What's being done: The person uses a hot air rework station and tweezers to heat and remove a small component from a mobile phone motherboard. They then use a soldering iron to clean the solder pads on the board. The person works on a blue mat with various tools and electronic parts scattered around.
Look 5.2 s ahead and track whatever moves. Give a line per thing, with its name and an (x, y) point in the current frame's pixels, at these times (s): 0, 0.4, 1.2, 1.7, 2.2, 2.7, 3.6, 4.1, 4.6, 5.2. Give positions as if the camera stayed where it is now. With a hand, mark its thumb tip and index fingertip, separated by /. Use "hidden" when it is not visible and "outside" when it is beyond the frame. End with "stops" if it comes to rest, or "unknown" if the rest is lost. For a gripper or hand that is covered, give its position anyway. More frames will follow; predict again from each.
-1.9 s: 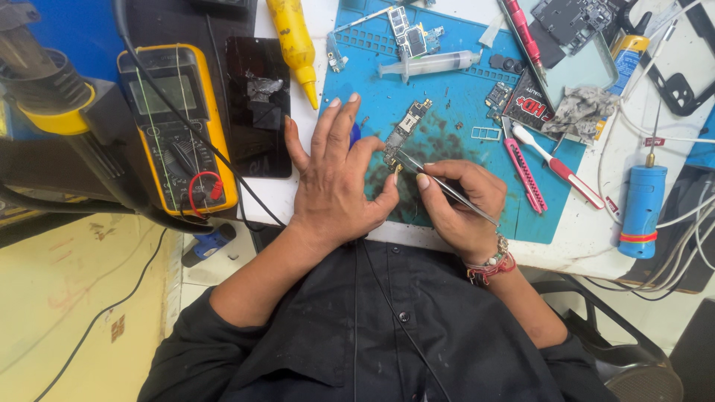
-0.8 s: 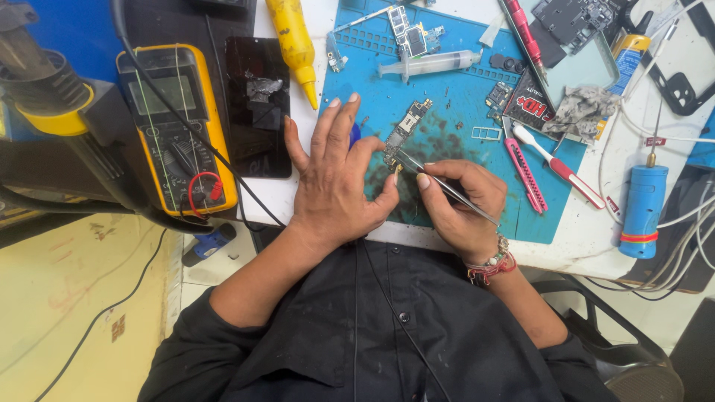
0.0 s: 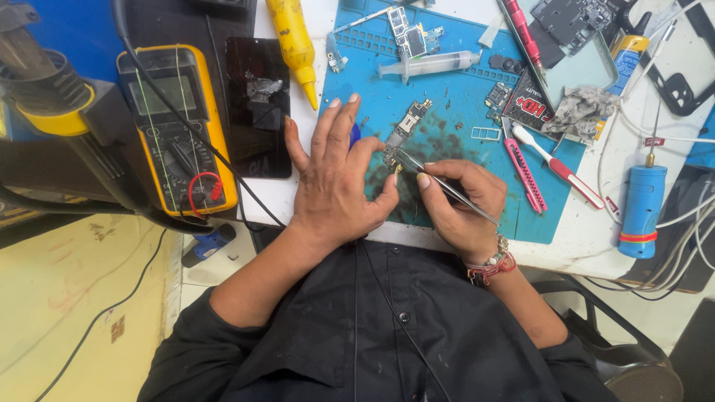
metal tweezers: (447, 188) (447, 188) (447, 188) (447, 188) (448, 187) (448, 188) hidden hidden (510, 118) (510, 118)
left hand: (392, 181)/(375, 146) (392, 181)/(375, 147) (393, 181)/(375, 146) (393, 181)/(374, 146) (393, 182)/(376, 148) (393, 181)/(375, 147) (394, 184)/(380, 140) (393, 176)/(381, 139) (402, 183)/(394, 141) (413, 297)/(440, 295)
right hand: (424, 175)/(431, 168) (424, 176)/(432, 167) (425, 176)/(432, 167) (425, 177)/(432, 168) (424, 176)/(432, 167) (426, 175)/(432, 166) (381, 140)/(398, 93) unknown

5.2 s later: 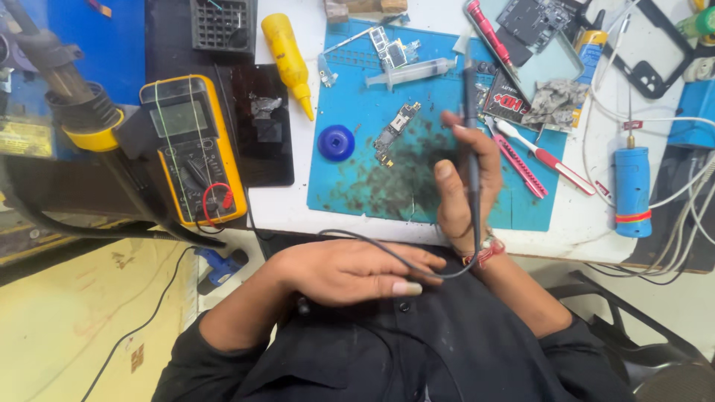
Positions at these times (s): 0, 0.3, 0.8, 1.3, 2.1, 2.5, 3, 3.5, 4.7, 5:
gray corded soldering iron: (471, 151) (493, 137) (492, 164) (450, 189) (445, 187) stops
left hand: (404, 287)/(431, 285) (364, 286)/(387, 294) (391, 173)/(375, 153) (387, 167)/(374, 147) (384, 166)/(375, 153) stops
right hand: (452, 161)/(464, 126) (455, 169)/(474, 133) (485, 171)/(503, 144) (425, 175)/(433, 165) (415, 174)/(423, 166) stops

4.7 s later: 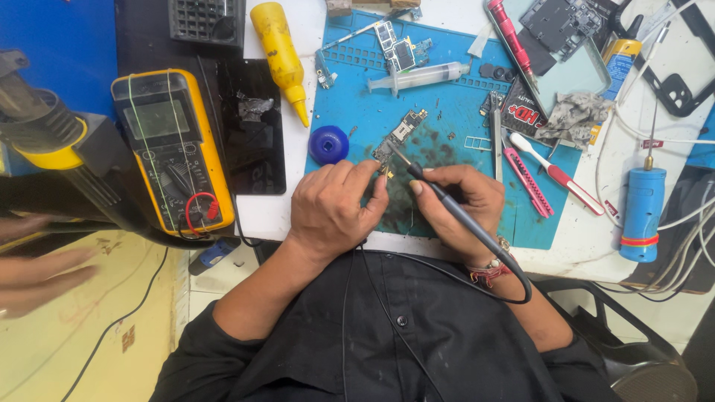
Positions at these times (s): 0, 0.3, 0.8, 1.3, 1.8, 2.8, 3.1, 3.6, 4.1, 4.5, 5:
gray corded soldering iron: (447, 201) (447, 203) (447, 205) (448, 202) (448, 203) (448, 206) (449, 200) (447, 203) (462, 196) (455, 208) (453, 206)
right hand: (417, 185)/(426, 176) (417, 186)/(427, 177) (418, 185)/(427, 176) (418, 184)/(427, 176) (419, 185)/(428, 176) (417, 185)/(428, 177) (418, 184)/(428, 175) (417, 185)/(427, 177) (436, 177)/(446, 166) (426, 183)/(437, 181) (423, 181)/(433, 178)

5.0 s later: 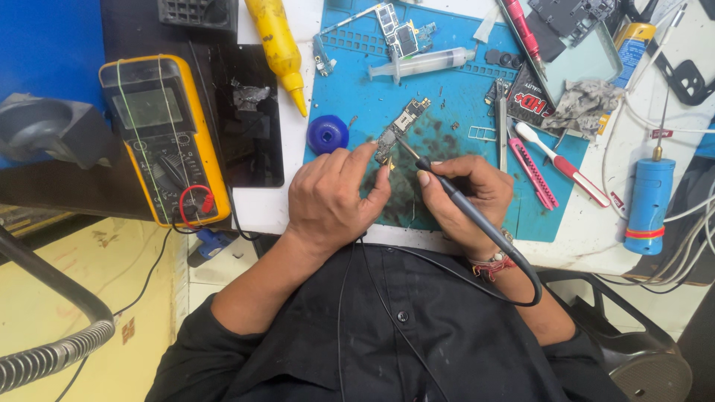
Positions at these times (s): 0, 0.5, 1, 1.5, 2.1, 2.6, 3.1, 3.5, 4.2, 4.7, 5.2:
narrow phone motherboard: (400, 126) (400, 126) (400, 127) (409, 144) (400, 143) stops
gray corded soldering iron: (457, 198) (457, 198) (463, 196) (460, 187) (434, 192) (473, 189) (460, 215) stops
left hand: (384, 170)/(372, 144) (384, 171)/(371, 143) (383, 171)/(371, 143) (388, 195)/(394, 169) (377, 174)/(380, 155) (382, 172)/(379, 152) (388, 173)/(380, 141) stops
right hand: (426, 172)/(436, 169) (425, 173)/(434, 167) (434, 170)/(444, 159) (417, 166)/(447, 131) (408, 173)/(420, 144) (452, 167)/(455, 144) (434, 188)/(445, 178) (433, 187)/(445, 180) stops

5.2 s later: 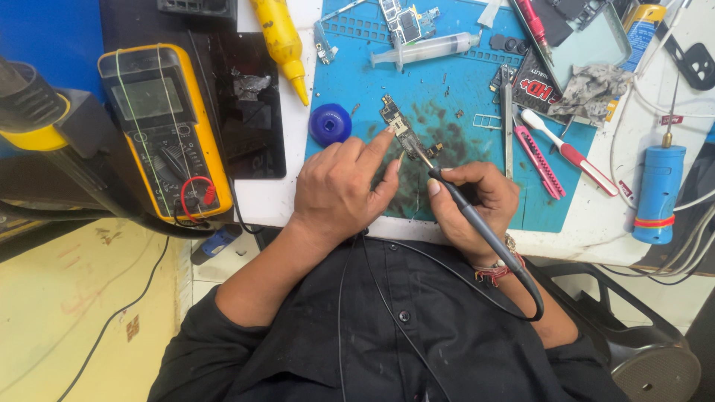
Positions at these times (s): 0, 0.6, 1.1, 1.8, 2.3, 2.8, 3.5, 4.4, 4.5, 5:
narrow phone motherboard: (403, 131) (404, 130) (403, 130) (403, 130) (403, 130) (403, 130) (403, 130) (397, 146) (396, 148) (395, 152)
gray corded soldering iron: (465, 208) (459, 205) (456, 206) (461, 203) (462, 202) (463, 203) (463, 203) (491, 192) (491, 189) (489, 182)
left hand: (395, 163)/(389, 129) (394, 165)/(388, 131) (394, 165)/(389, 130) (394, 165)/(389, 131) (395, 164)/(389, 130) (393, 165)/(388, 131) (395, 164)/(389, 130) (385, 160)/(402, 105) (385, 162)/(398, 112) (382, 174)/(384, 133)
right hand: (435, 181)/(448, 175) (428, 180)/(440, 174) (427, 180)/(440, 175) (430, 176)/(443, 169) (434, 175)/(445, 168) (435, 174)/(446, 168) (437, 175)/(448, 169) (464, 163)/(477, 157) (464, 162)/(476, 155) (458, 151)/(467, 146)

